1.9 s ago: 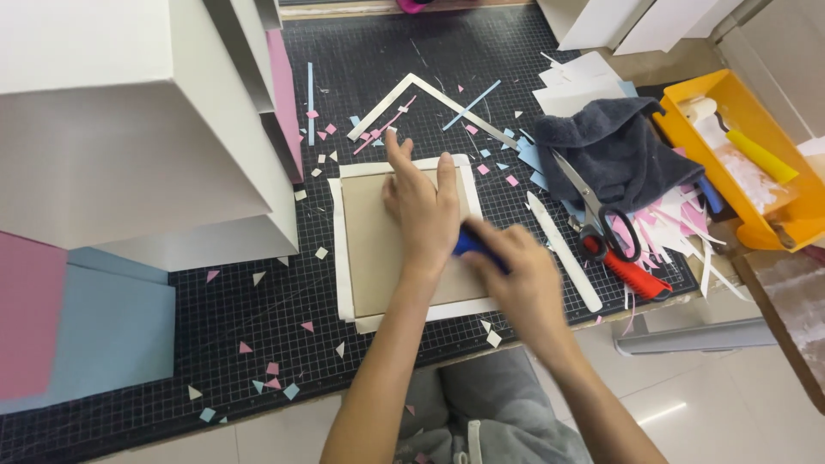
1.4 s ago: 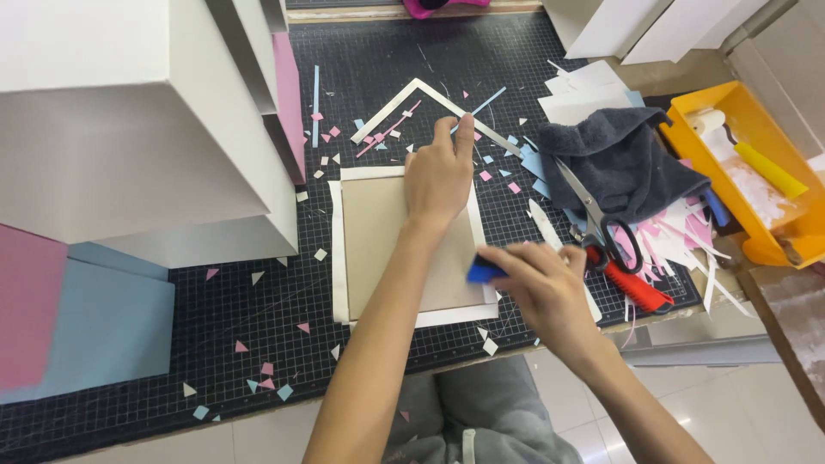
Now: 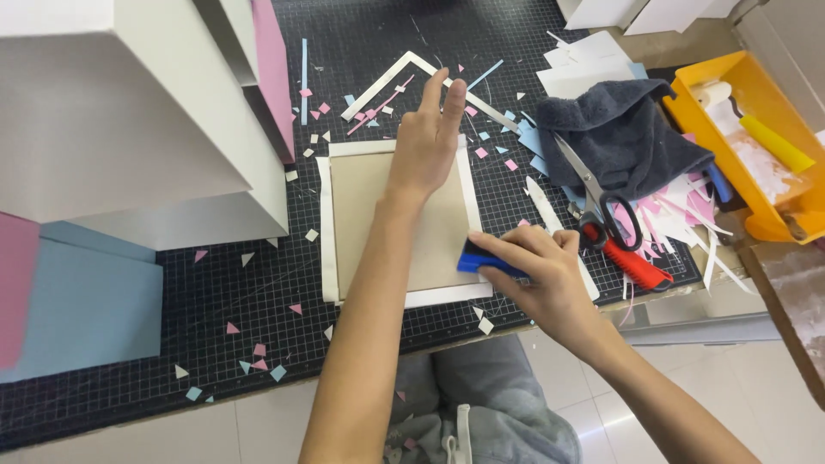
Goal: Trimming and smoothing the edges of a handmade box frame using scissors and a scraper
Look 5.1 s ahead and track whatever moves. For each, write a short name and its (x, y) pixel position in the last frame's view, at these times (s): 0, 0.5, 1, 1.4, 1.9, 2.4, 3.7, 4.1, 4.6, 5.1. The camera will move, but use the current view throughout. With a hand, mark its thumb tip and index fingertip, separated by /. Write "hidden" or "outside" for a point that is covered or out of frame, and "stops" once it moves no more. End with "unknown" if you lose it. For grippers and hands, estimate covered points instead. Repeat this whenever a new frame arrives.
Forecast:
blue scraper with black felt edge: (490, 259) (501, 272) (497, 281) (482, 262) (487, 143) (526, 239) (498, 197) (486, 127) (504, 96) (491, 157)
left hand: (458, 88)/(449, 70) (459, 92)/(452, 75) (468, 92)/(453, 75) (460, 90)/(453, 76) (465, 87)/(454, 83) (477, 100)/(468, 91) (472, 100)/(461, 92) (472, 99)/(462, 92) (478, 100)/(463, 84) (455, 89)/(456, 105)
right hand: (482, 270)/(475, 237) (502, 278)/(493, 258) (518, 289)/(489, 296) (491, 265)/(483, 255) (473, 148)/(458, 142) (516, 240)/(520, 220) (485, 204)/(501, 187) (471, 128)/(486, 118) (482, 99)/(504, 88) (491, 178)/(486, 137)

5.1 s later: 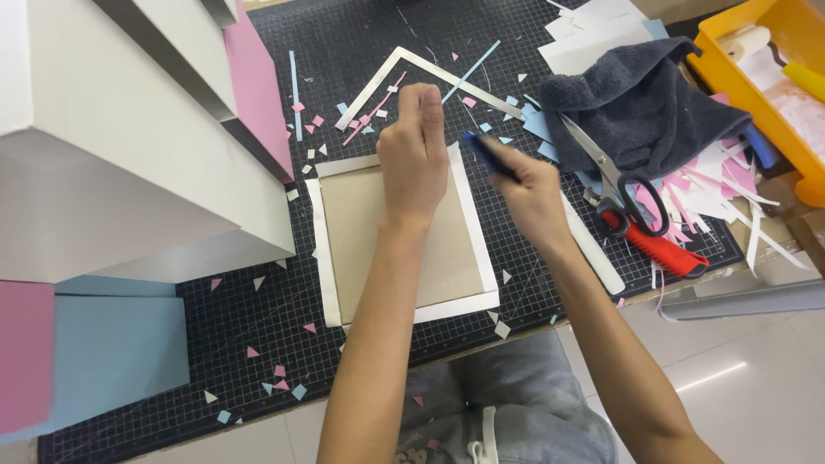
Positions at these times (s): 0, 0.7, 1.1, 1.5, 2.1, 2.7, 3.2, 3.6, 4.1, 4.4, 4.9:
white-edged cardboard box frame: (402, 237) (402, 237) (440, 238) (454, 244) (433, 248) (431, 248) (434, 253) (435, 255) (432, 257) (432, 256) (425, 254)
blue scraper with black felt edge: (489, 155) (517, 164) (580, 206) (544, 217) (509, 165) (516, 299) (531, 150) (499, 150) (465, 136) (481, 148) (469, 212)
left hand: (432, 96)/(441, 108) (462, 98)/(449, 97) (379, 170)/(367, 178) (449, 310)/(409, 265) (469, 117)/(459, 112) (485, 119)/(463, 130) (464, 131)/(444, 133) (476, 172)/(417, 126) (415, 177)/(379, 94) (414, 139)/(380, 93) (435, 132)/(409, 93)
right hand: (491, 177)/(481, 134) (510, 184)/(501, 150) (577, 208)/(581, 178) (548, 203)/(541, 181) (510, 180)/(521, 147) (515, 313)/(508, 273) (521, 159)/(543, 112) (490, 161)/(494, 122) (460, 146)/(459, 107) (474, 158)/(474, 116) (462, 225)/(455, 185)

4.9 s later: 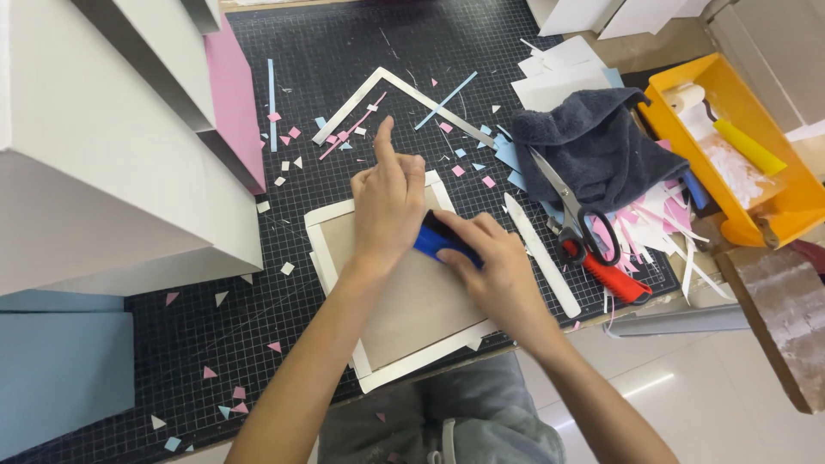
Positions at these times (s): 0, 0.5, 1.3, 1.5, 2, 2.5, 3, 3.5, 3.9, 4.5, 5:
blue scraper with black felt edge: (446, 240) (490, 260) (487, 280) (472, 238) (474, 238) (476, 239) (513, 306) (530, 315) (511, 287) (515, 302) (520, 325)
left hand: (417, 160)/(393, 120) (438, 171)/(411, 136) (443, 175)/(434, 131) (448, 179)/(437, 128) (440, 171)/(428, 121) (436, 168)/(421, 123) (442, 174)/(426, 125) (449, 173)/(428, 119) stops
right hand: (439, 252)/(434, 212) (485, 271)/(486, 228) (497, 286)/(476, 266) (481, 242)/(465, 226) (436, 182)/(428, 181) (476, 248)/(456, 221) (525, 314)/(516, 299) (531, 320)/(514, 324) (515, 300)/(518, 266) (517, 308)/(506, 289) (539, 322)/(508, 327)

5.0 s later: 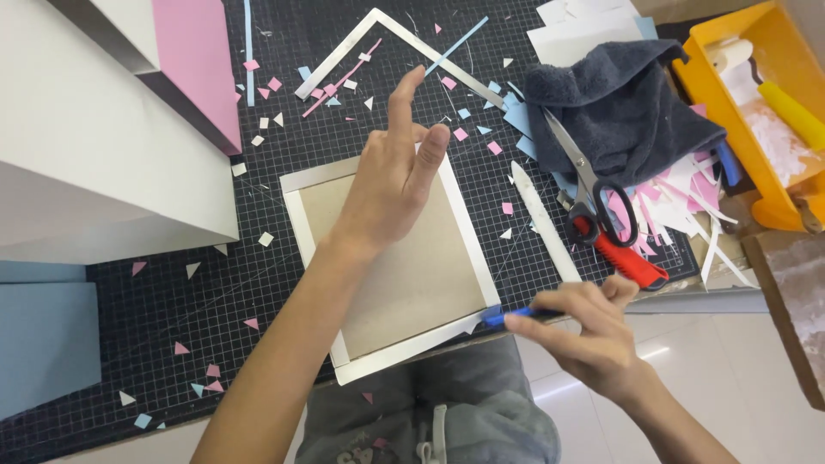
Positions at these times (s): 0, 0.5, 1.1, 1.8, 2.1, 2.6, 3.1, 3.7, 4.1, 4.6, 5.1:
white-edged cardboard box frame: (392, 264) (391, 261) (389, 262) (399, 253) (396, 252) (387, 250) (384, 258) (403, 266) (401, 241) (395, 248) (391, 229)
blue scraper with black felt edge: (521, 316) (546, 310) (532, 313) (538, 242) (522, 244) (495, 194) (461, 103) (509, 163) (494, 244) stops
black-handled scissors: (589, 183) (589, 183) (589, 183) (589, 183) (589, 183) (589, 183) (589, 183) (589, 183) (589, 183) (623, 184) (539, 313)
left hand: (443, 132)/(425, 68) (440, 133)/(425, 68) (450, 137)/(426, 72) (451, 130)/(431, 70) (452, 130)/(426, 69) (450, 129)/(421, 67) (444, 136)/(421, 69) (472, 147)/(446, 74) (490, 311)/(478, 227) (444, 314)/(451, 306) (436, 304)/(440, 309)
right hand: (543, 314)/(507, 318) (555, 323)/(521, 332) (543, 326)/(507, 326) (508, 260)/(523, 227) (501, 268)/(522, 225) (477, 218)/(504, 166) (442, 125)/(456, 84) (505, 161)/(498, 161) (618, 246)/(617, 229) (603, 241)/(634, 209) (534, 355)/(550, 300)

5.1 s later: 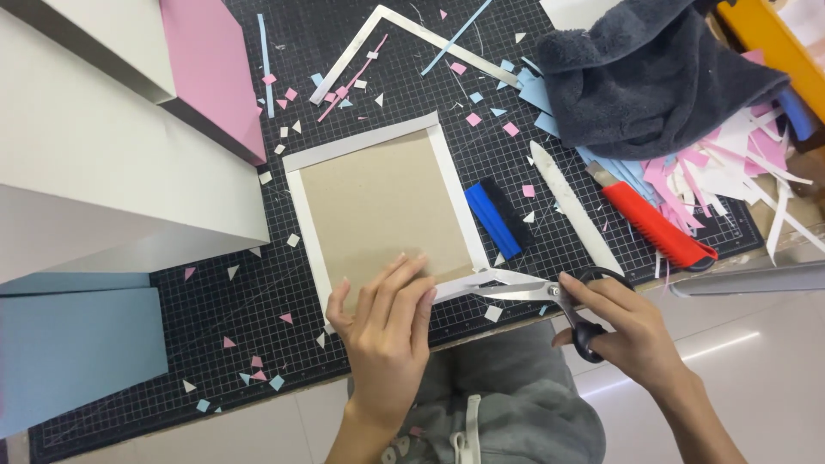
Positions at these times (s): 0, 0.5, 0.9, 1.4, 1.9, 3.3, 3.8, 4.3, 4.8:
white-edged cardboard box frame: (384, 217) (380, 217) (378, 222) (357, 229) (354, 231) (391, 267) (407, 246) (408, 245) (388, 256)
black-handled scissors: (557, 293) (559, 287) (488, 226) (401, 239) (395, 235) (582, 298) (576, 327) (579, 325) (515, 249)
left hand: (430, 286)/(435, 291) (425, 285)/(431, 287) (440, 291)/(433, 282) (417, 291)/(420, 292) (413, 292)/(418, 292) (439, 380)/(429, 361) (468, 307)/(463, 308) (471, 307)/(463, 309) (457, 324)/(465, 312)
right hand: (554, 336)/(564, 278) (587, 316)/(567, 279) (529, 264)/(483, 210) (443, 219)/(364, 228) (434, 200)/(353, 225) (569, 360)/(583, 298) (573, 370)/(588, 330) (584, 359)/(591, 329) (565, 283)/(529, 247)

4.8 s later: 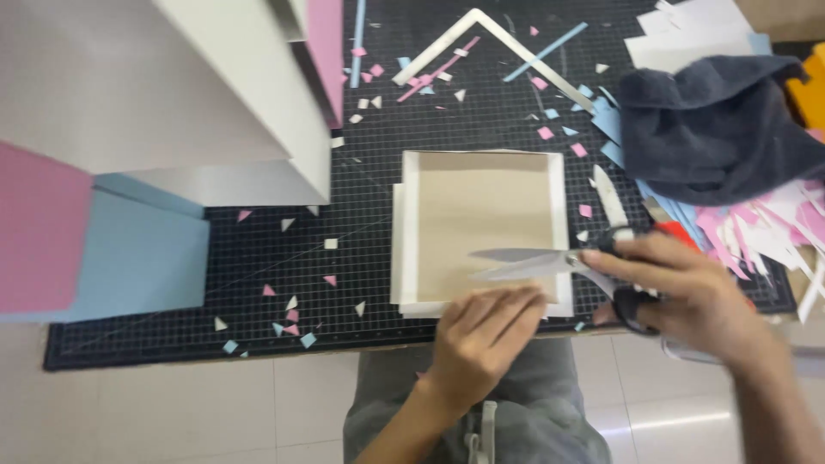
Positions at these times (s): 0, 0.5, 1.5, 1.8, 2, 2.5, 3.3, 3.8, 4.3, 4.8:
white-edged cardboard box frame: (483, 232) (463, 228) (494, 228) (456, 231) (471, 210) (494, 191) (491, 223) stops
black-handled scissors: (574, 260) (475, 251) (671, 138) (609, 217) stops
wooden-handled glue brush: hidden hidden hidden outside outside outside outside (613, 392) (693, 318) (712, 298)
left hand: (539, 309)/(544, 301) (530, 295)/(528, 303) (484, 301)/(504, 306) (498, 292)/(525, 291) (546, 282)/(561, 272) (600, 290)/(604, 236) (513, 347)/(523, 350) (503, 339)/(487, 282) (506, 336)/(484, 287) (509, 333)/(481, 288)
right hand: (619, 301)/(596, 259) (557, 224)/(471, 231) (689, 207)/(675, 144) (673, 249)/(694, 210) outside outside outside (552, 347)/(555, 346) (626, 279)/(620, 291) (643, 262)/(634, 268)

